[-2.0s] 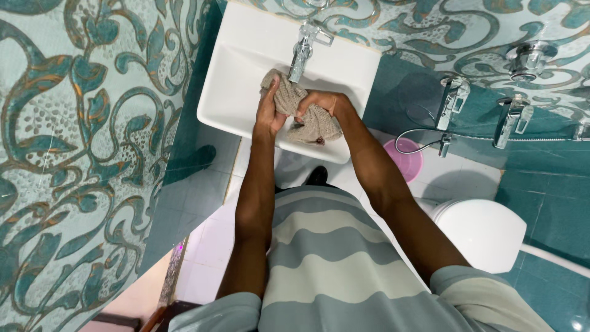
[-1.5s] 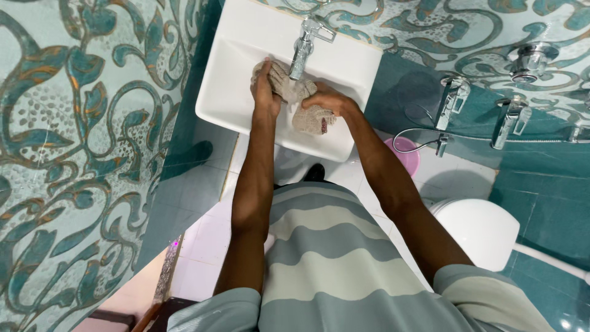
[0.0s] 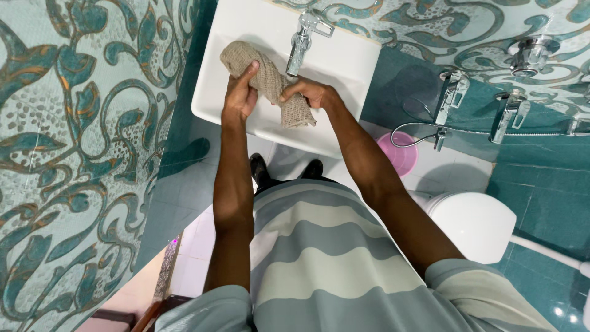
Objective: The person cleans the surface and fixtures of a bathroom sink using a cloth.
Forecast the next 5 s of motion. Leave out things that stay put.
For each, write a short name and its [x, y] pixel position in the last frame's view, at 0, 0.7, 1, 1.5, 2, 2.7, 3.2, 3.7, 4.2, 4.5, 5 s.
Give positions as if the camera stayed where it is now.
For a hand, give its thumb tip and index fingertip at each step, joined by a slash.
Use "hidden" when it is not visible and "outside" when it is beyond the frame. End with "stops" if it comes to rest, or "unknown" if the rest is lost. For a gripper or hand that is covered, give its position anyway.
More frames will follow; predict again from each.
beige knitted cloth: [268, 80] [259, 66] [250, 75] [246, 63] [241, 75] [266, 81] [289, 94] [311, 97] [311, 95] [322, 95] [338, 88]
chrome sink faucet lever: [319, 26] [319, 26] [319, 26] [319, 26] [319, 26] [319, 26] [319, 26] [319, 26] [319, 26] [325, 36] [316, 31]
left hand: [257, 65]/[258, 58] [252, 65]/[242, 48] [245, 63]/[236, 50] [253, 72]/[233, 50] [241, 61]/[230, 55] [249, 71]/[239, 62] [268, 68]/[271, 63] [291, 86]/[288, 80] [277, 80]/[286, 74] [317, 34]/[288, 34] [319, 46]/[309, 20]
right hand: [283, 99]/[275, 95] [281, 91]/[275, 78] [275, 90]/[265, 74] [278, 62]/[266, 74] [269, 61]/[269, 74] [294, 84]/[288, 92] [309, 85]/[307, 97] [326, 111]/[333, 92] [328, 105]/[332, 81] [327, 106]/[331, 81] [339, 96]/[347, 73]

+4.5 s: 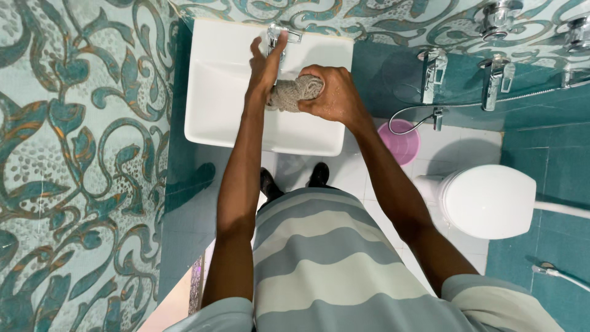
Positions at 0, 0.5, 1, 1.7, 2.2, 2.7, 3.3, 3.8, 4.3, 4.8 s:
beige knitted cloth: [295, 92] [310, 83] [307, 80] [263, 92] [255, 100] [256, 87] [254, 97] [265, 104] [257, 103] [252, 90]
chrome sink faucet lever: [289, 34] [281, 31] [261, 36] stops
left hand: [281, 33]/[256, 38] [288, 45]/[275, 21] [254, 90]/[272, 95] [218, 101]/[220, 82] [211, 66]/[217, 33] [222, 44]/[228, 25] [237, 74]/[225, 73] [239, 78]/[233, 68] [205, 89]/[218, 60] [231, 44]/[235, 52]
right hand: [302, 102]/[302, 77] [312, 91]/[315, 66] [312, 85]/[321, 64] [297, 90]/[293, 86] [300, 110]/[282, 109] [293, 95]/[254, 104] [274, 123]/[278, 113] [275, 122]/[276, 113] [290, 100]/[262, 117] [260, 118]/[259, 110]

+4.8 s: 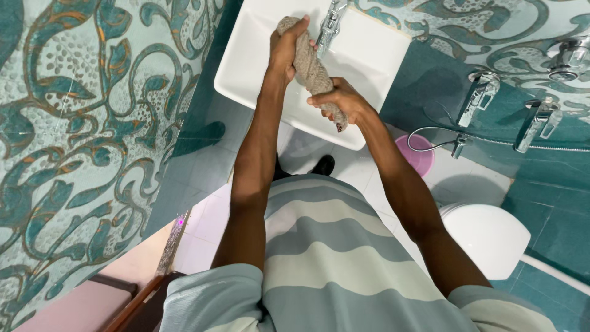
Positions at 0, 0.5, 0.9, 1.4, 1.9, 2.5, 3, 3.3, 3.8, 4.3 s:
beige knitted cloth: [312, 70] [304, 80] [313, 79] [315, 63] [298, 74] [307, 63] [327, 60] [304, 76] [305, 85] [323, 71]
left hand: [307, 18]/[307, 28] [289, 48]/[279, 39] [291, 36]/[302, 41] [278, 9]/outside [287, 14]/[291, 32] [303, 0]/[301, 19] outside/[351, 4] [298, 21]/[293, 27] [303, 49]/[299, 43] [295, 75]/[300, 57]
right hand: [311, 100]/[310, 93] [310, 102]/[320, 91] [320, 101]/[316, 105] [353, 76]/[310, 87] [301, 114]/[302, 100] [311, 107]/[315, 78] [326, 104]/[306, 83] [323, 99]/[322, 76] [328, 103]/[322, 79] [337, 93]/[343, 63]

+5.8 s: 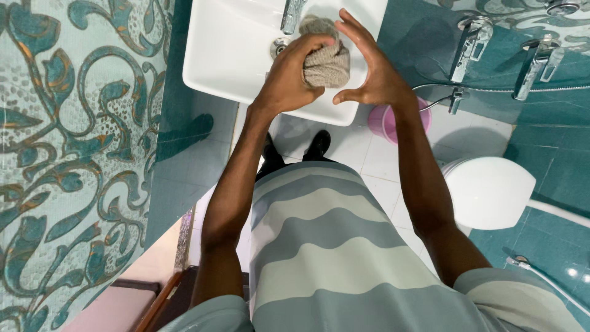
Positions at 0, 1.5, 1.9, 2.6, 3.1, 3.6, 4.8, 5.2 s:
beige knitted cloth: [325, 57] [217, 87] [284, 96] [264, 101] [202, 78] [342, 99] [372, 3] [391, 89]
left hand: [324, 87]/[332, 39] [210, 102]/[200, 70] [276, 118]/[266, 80] [253, 118]/[248, 83] [193, 96]/[182, 58] [330, 137]/[335, 93] [366, 46]/outside [381, 95]/[395, 72]
right hand: [334, 103]/[341, 25] [210, 93]/[210, 57] [276, 108]/[275, 81] [259, 121]/[257, 77] [199, 93]/[201, 56] [335, 130]/[340, 97] [365, 36]/outside [374, 99]/[374, 99]

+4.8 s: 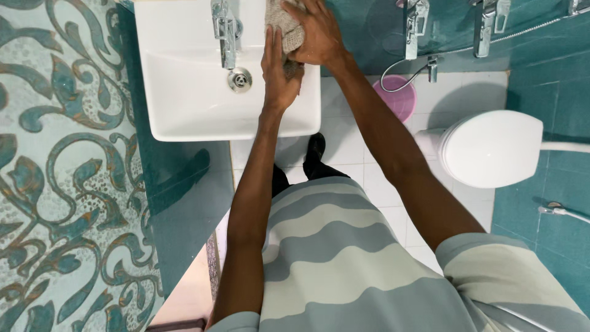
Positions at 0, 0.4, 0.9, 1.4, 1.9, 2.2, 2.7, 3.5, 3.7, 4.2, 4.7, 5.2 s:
beige knitted cloth: [286, 28] [332, 101] [318, 43] [326, 43] [312, 91] [296, 74] [270, 73] [171, 99] [177, 89] [151, 97] [156, 127] [280, 99]
left hand: [295, 67]/[275, 29] [322, 111]/[329, 86] [306, 78]/[297, 45] [324, 71]/[326, 37] [301, 131]/[306, 115] [305, 117]/[304, 106] [292, 107]/[284, 100] [169, 125]/[173, 120] [171, 114]/[174, 104] [164, 131]/[153, 108] [171, 148]/[160, 131] [274, 124]/[275, 115]
right hand: [293, 57]/[284, 7] [320, 114]/[322, 113] [310, 64]/[330, 31] [330, 47]/[328, 51] [313, 122]/[318, 81] [304, 107]/[295, 70] [288, 98]/[262, 67] [184, 118]/[179, 85] [182, 100]/[194, 68] [170, 103]/[150, 58] [181, 131]/[166, 104] [288, 127]/[279, 94]

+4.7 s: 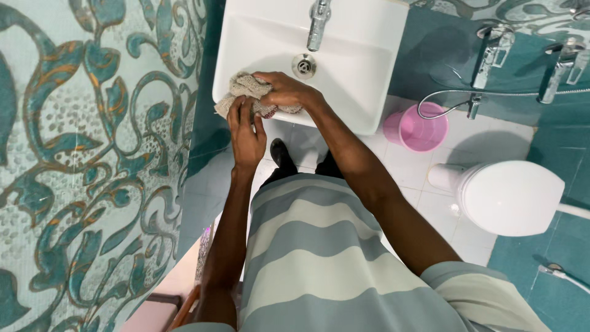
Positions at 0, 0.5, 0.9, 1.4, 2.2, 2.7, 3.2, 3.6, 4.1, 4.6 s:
beige knitted cloth: [247, 92] [363, 98] [313, 69] [259, 87] [314, 109] [316, 100] [411, 53] [398, 1] [397, 29] [375, 45]
left hand: [258, 116]/[254, 97] [352, 120]/[352, 112] [322, 103]/[313, 83] [278, 122]/[260, 102] [321, 145]/[316, 116] [306, 125]/[311, 103] [402, 101]/[404, 73] [391, 53]/[389, 19] [396, 85]/[393, 53] [376, 90]/[368, 60]
right hand: [266, 103]/[256, 75] [363, 126]/[363, 93] [319, 89]/[317, 52] [275, 106]/[262, 72] [325, 123]/[318, 94] [324, 117]/[324, 93] [413, 85]/[420, 56] [400, 16]/outside [412, 53]/[395, 23] [391, 61]/[368, 33]

